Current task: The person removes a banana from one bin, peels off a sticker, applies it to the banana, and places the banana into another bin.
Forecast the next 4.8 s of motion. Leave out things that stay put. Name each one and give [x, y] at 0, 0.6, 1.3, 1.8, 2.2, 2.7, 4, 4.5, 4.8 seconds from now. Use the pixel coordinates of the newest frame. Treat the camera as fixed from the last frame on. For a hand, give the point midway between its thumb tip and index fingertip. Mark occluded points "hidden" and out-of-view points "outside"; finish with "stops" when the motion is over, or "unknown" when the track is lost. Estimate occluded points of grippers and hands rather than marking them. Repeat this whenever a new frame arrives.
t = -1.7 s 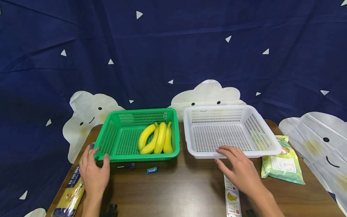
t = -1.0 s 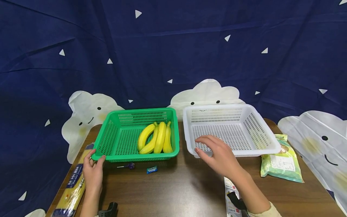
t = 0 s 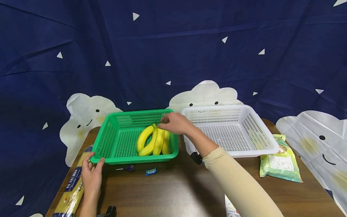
yellow banana: [159, 139] [159, 140] [158, 138] [155, 130] [158, 127] [167, 149] [187, 191] stops
right hand: [167, 124] [165, 126] [164, 127] [158, 116] [163, 116] [172, 136] [191, 179] [193, 177] [200, 173]

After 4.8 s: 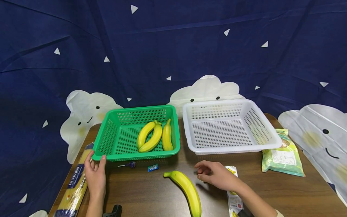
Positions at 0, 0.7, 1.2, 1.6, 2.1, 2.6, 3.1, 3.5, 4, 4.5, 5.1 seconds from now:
white sticker backing strip: [234, 195] [234, 195] [234, 192] [235, 191] [227, 190] [219, 194] [211, 201] [207, 201] [215, 200] [217, 198] [216, 204]
banana label sticker: [232, 172] [232, 172] [232, 175] [232, 174] [225, 171] [212, 179] [201, 187] [198, 185] [190, 182] [189, 183] [188, 186]
left hand: [108, 151] [108, 151] [100, 155] [123, 157] [163, 165] [192, 175] [202, 181] [198, 177] [189, 174] stops
right hand: [202, 169] [228, 163] [234, 171] [233, 168] [226, 166] [212, 174] [202, 184] [202, 180] [212, 174] [210, 174] [197, 180]

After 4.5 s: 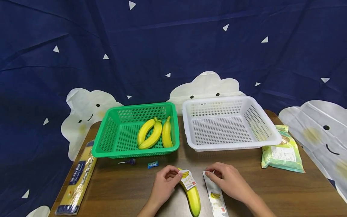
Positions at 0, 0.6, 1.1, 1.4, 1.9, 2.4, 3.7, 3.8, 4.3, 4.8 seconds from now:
yellow banana: [190, 189] [190, 189] [185, 187] [187, 188] [186, 188] [185, 186] stops
left hand: [187, 171] [188, 172] [188, 171] [189, 172] [189, 175] [189, 173] [193, 180] stops
right hand: [210, 171] [196, 177] [195, 178] [196, 176] [198, 180] stops

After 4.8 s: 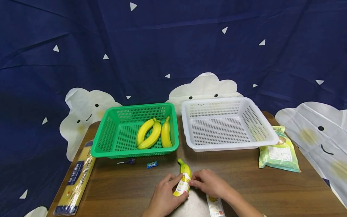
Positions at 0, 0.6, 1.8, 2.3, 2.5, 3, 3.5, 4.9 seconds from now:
yellow banana: [184, 183] [184, 182] [189, 181] [190, 182] [189, 182] [189, 181] [189, 184] [226, 175]
banana label sticker: [183, 184] [183, 183] [189, 180] [189, 181] [189, 181] [189, 180] [189, 181] [225, 171]
left hand: [192, 180] [191, 180] [196, 178] [197, 179] [196, 178] [197, 178] [200, 154] [201, 145]
right hand: [197, 181] [195, 181] [196, 176] [196, 179] [195, 180] [196, 177] [196, 177] [229, 164]

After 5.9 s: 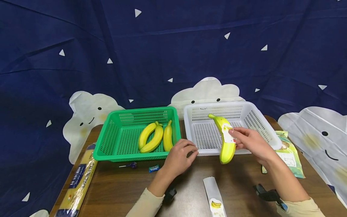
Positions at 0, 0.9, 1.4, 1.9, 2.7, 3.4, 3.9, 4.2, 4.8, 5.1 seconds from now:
yellow banana: [228, 137] [209, 120] [206, 126] [200, 132] stops
banana label sticker: [228, 133] [209, 118] [206, 124] [201, 132] stops
right hand: [234, 130] [215, 116] [211, 123] [208, 130] [205, 116] [205, 131] [211, 144] [217, 147] stops

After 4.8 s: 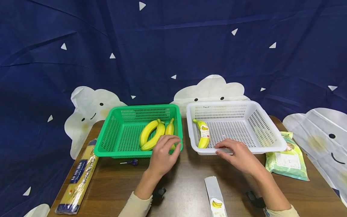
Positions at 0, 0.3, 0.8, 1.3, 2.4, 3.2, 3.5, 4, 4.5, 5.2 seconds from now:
left hand: [186, 141] [144, 131] [102, 139] [107, 140] stops
right hand: [221, 149] [221, 148] [221, 149] [217, 143] [175, 120] [171, 125] [173, 133] [169, 125] [168, 121] [169, 117]

